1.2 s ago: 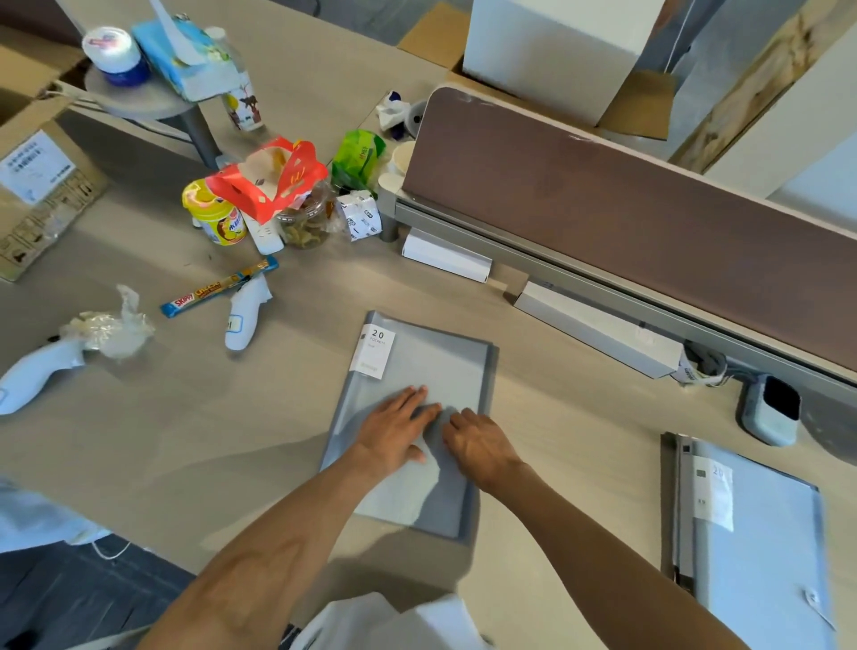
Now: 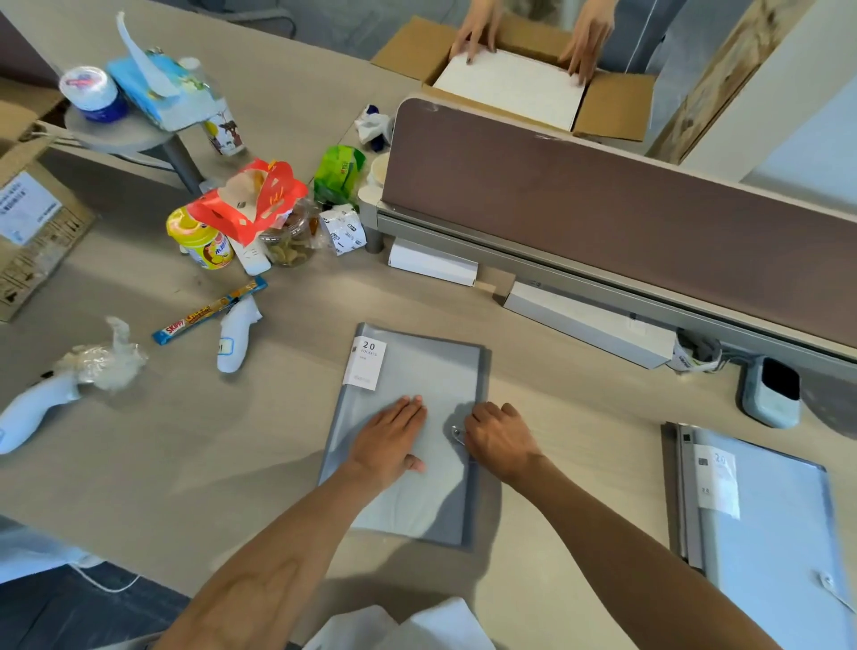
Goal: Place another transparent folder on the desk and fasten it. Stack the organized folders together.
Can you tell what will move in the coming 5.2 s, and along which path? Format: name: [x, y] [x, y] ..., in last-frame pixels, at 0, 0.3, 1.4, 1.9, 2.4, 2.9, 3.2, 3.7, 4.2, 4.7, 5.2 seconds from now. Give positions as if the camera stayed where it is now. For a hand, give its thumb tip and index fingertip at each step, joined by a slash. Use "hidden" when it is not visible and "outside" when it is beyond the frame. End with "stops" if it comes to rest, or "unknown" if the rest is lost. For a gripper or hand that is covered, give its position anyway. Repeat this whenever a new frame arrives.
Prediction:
translucent gray folder with white label: [407, 429] [407, 430] [413, 436] [487, 445] [733, 547] [792, 597] [780, 586] [786, 583] [763, 586] [789, 506] [771, 504]
stack of blue-gray and black folders: [763, 539] [763, 539] [763, 539] [763, 539] [763, 539] hidden hidden hidden hidden hidden [789, 400]
left hand: [422, 463]/[420, 404] [423, 462]/[421, 401] [370, 444]/[338, 411] [439, 431]/[425, 408] [689, 504]/[669, 499] [723, 543]/[712, 551] [715, 529]/[687, 516] [760, 536]/[689, 525] [754, 559]/[710, 523] [779, 505]/[732, 434] [732, 514]/[704, 415]
right hand: [479, 451]/[486, 446] [483, 450]/[479, 438] [493, 448]/[477, 434] [553, 441]/[551, 431] [835, 575]/[821, 542] outside/[856, 594] outside/[831, 584] [856, 598]/[842, 600] [839, 574]/[813, 570] outside [838, 535]/outside

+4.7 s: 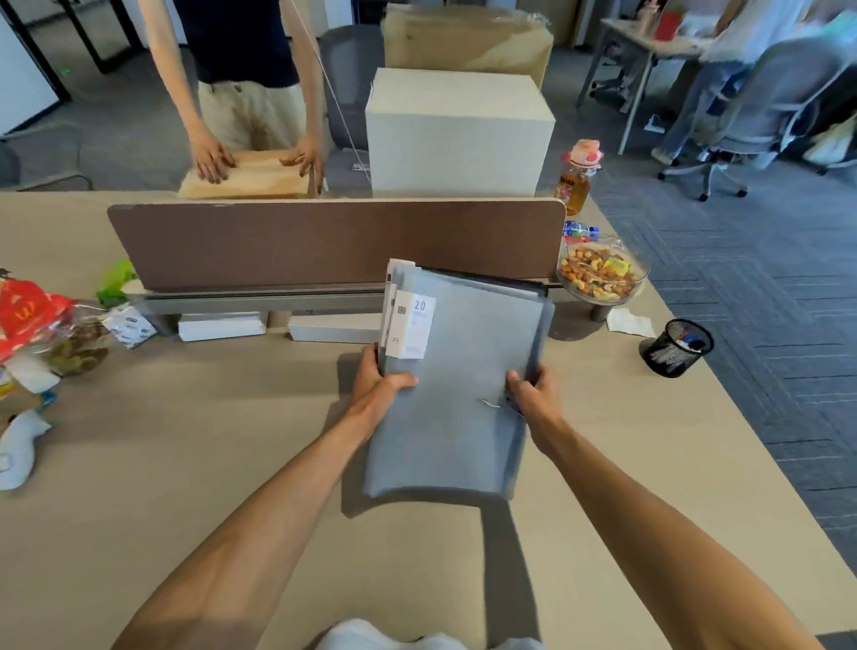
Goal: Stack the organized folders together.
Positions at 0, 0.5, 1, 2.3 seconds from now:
translucent gray folder with white label: [455, 386] [444, 389] [449, 385] [610, 407]
left hand: [418, 382]/[394, 351] [409, 404]/[384, 348] [406, 403]/[383, 364] [587, 396]/[548, 392]
right hand: [509, 372]/[521, 368] [491, 391]/[514, 365] [484, 399]/[512, 385] [637, 401]/[655, 392]

